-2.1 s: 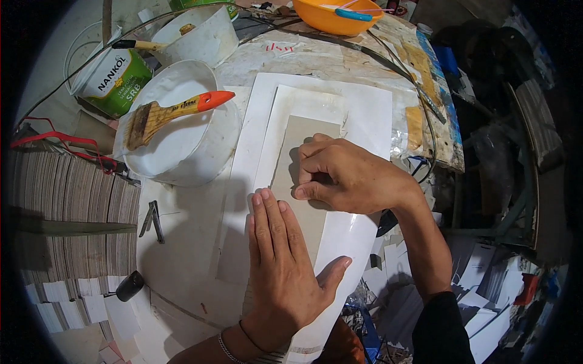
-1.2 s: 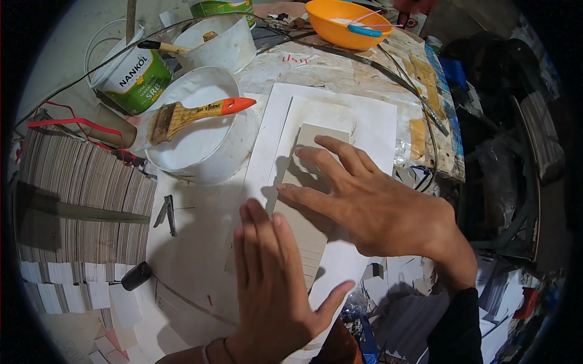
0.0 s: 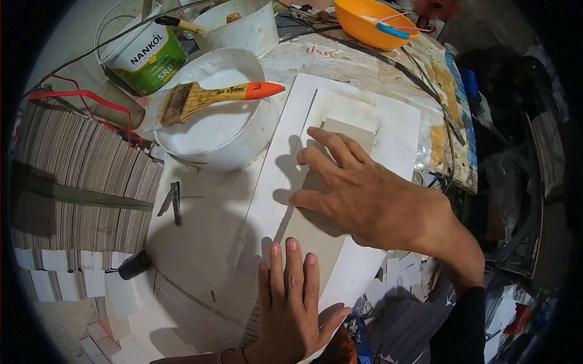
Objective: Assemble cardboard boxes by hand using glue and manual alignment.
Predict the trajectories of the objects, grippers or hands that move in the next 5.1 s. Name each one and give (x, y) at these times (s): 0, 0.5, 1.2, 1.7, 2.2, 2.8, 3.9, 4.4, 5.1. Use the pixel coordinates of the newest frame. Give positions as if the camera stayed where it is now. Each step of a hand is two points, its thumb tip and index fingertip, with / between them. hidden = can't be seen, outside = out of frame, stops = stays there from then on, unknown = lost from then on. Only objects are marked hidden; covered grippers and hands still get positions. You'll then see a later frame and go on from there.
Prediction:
right hand: (330, 206)/(294, 194) (358, 201)/(323, 182) (347, 212)/(343, 208) (327, 220)/(340, 211) (326, 216)/(337, 210) (345, 199)/(343, 197) (326, 229)/(343, 219) (331, 220)/(339, 217) (336, 216)/(341, 213)

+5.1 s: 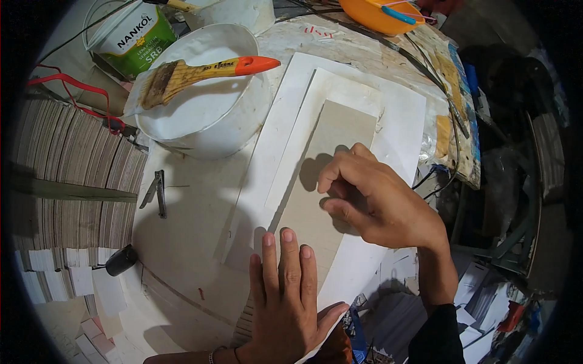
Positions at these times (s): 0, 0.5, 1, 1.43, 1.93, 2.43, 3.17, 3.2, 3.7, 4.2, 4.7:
fanned stack of grey cardboard pieces: (316, 202) (316, 201) (321, 202) (317, 203) (315, 204) (315, 205) (317, 205) (317, 205) (313, 207) (309, 227) (301, 233)
left hand: (342, 308)/(305, 250) (343, 308)/(301, 251) (344, 308)/(302, 250) (343, 308)/(303, 249) (345, 308)/(298, 249) (347, 306)/(301, 246) (349, 305)/(301, 246) (349, 304)/(301, 246) (349, 304)/(299, 247) (209, 217)/(262, 156) (221, 224)/(287, 164)
right hand: (336, 209)/(341, 206) (327, 225)/(338, 216) (330, 218)/(335, 216) (340, 241)/(330, 232) (323, 242)/(336, 235) (334, 237)/(336, 230) (320, 234)/(333, 227) (321, 234)/(334, 227) (322, 237)/(331, 227) (433, 325)/(431, 218) (394, 340)/(395, 220)

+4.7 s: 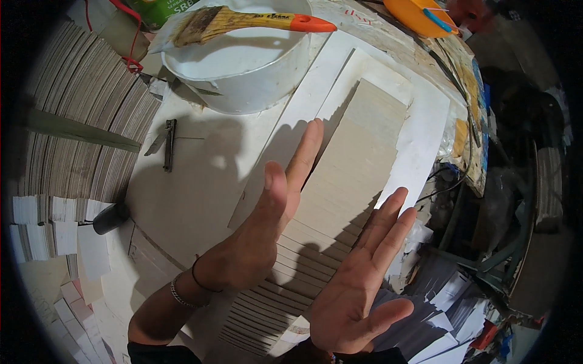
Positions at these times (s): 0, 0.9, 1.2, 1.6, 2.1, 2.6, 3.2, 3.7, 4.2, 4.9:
left hand: (261, 170)/(316, 130) (321, 304)/(295, 245) (316, 302)/(297, 243) (318, 303)/(295, 245) (319, 303)/(293, 245) (317, 300)/(295, 242) (314, 299)/(291, 244) (316, 298)/(294, 241) (318, 296)/(290, 240) (317, 294)/(288, 241)
right hand: (418, 317)/(413, 204) (386, 226)/(371, 205) (364, 241)/(347, 227) (335, 243)/(338, 229) (319, 241)/(334, 226) (322, 235)/(333, 225) (336, 235)/(343, 220) (321, 225)/(340, 216) (359, 235)/(346, 226) (323, 262)/(335, 240)

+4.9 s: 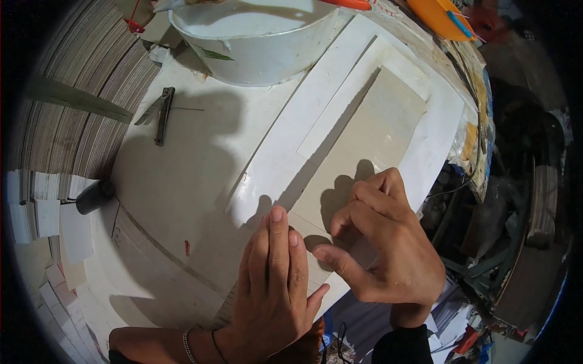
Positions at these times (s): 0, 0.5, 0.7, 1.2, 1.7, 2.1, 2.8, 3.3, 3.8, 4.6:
fanned stack of grey cardboard pieces: (338, 192) (336, 192) (336, 191) (336, 191) (336, 191) (335, 191) (333, 194) (333, 193) (332, 194) (327, 227)
left hand: (312, 289)/(288, 231) (314, 290)/(289, 230) (315, 289)/(291, 228) (315, 287)/(294, 226) (323, 288)/(288, 223) (324, 286)/(292, 221) (315, 285)/(290, 223) (314, 285)/(290, 222) (314, 285)/(291, 223) (227, 244)/(277, 152)
right hand: (324, 257)/(340, 233) (317, 247)/(337, 232) (318, 245)/(336, 231) (318, 242)/(338, 230) (331, 262)/(337, 240) (314, 254)/(334, 238) (334, 238)/(330, 232) (333, 241)/(328, 232) (338, 240)/(327, 233) (372, 362)/(414, 266)

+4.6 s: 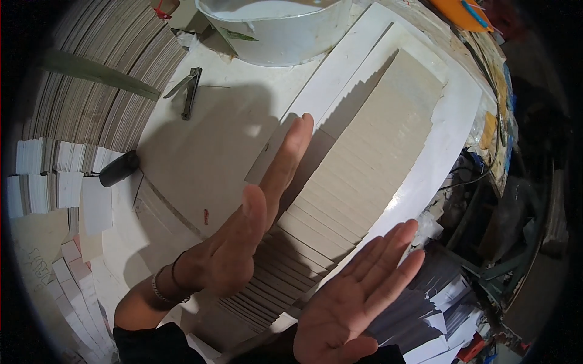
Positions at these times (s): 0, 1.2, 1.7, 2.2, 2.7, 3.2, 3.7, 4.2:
fanned stack of grey cardboard pieces: (344, 193) (333, 218) (339, 228) (334, 225) (332, 224) (332, 222) (334, 218) (334, 217)
left hand: (245, 190)/(300, 125) (194, 156)/(196, 92) (234, 288)/(237, 263) (257, 287)/(273, 264) (265, 294)/(276, 271) (260, 295)/(275, 273) (263, 298)/(274, 274) (266, 296)/(277, 272)
right hand: (379, 348)/(430, 247) (276, 339)/(261, 331) (285, 340)/(269, 321) (291, 345)/(274, 331) (327, 251)/(332, 234) (310, 255)/(333, 239) (305, 249)/(332, 239) (309, 243)/(334, 235)

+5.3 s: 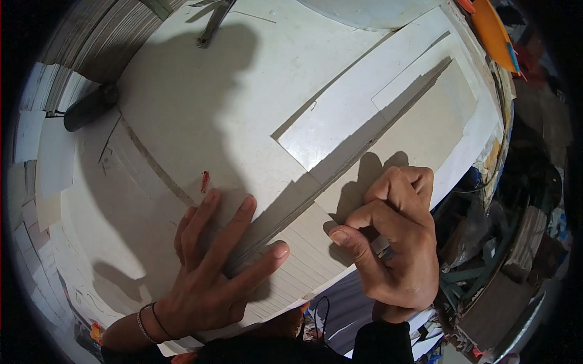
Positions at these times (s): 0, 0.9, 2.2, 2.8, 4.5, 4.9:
fanned stack of grey cardboard pieces: (352, 203) (349, 203) (355, 203) (352, 199) (349, 219) (340, 228)
left hand: (253, 277)/(283, 253) (259, 278)/(257, 227) (260, 276)/(259, 229) (260, 272)/(264, 230) (266, 274)/(259, 218) (268, 270)/(247, 206)
right hand: (326, 244)/(351, 233) (315, 258)/(341, 247) (315, 243)/(345, 234) (327, 237)/(352, 228) (324, 249)/(293, 232) (309, 270)/(284, 250)

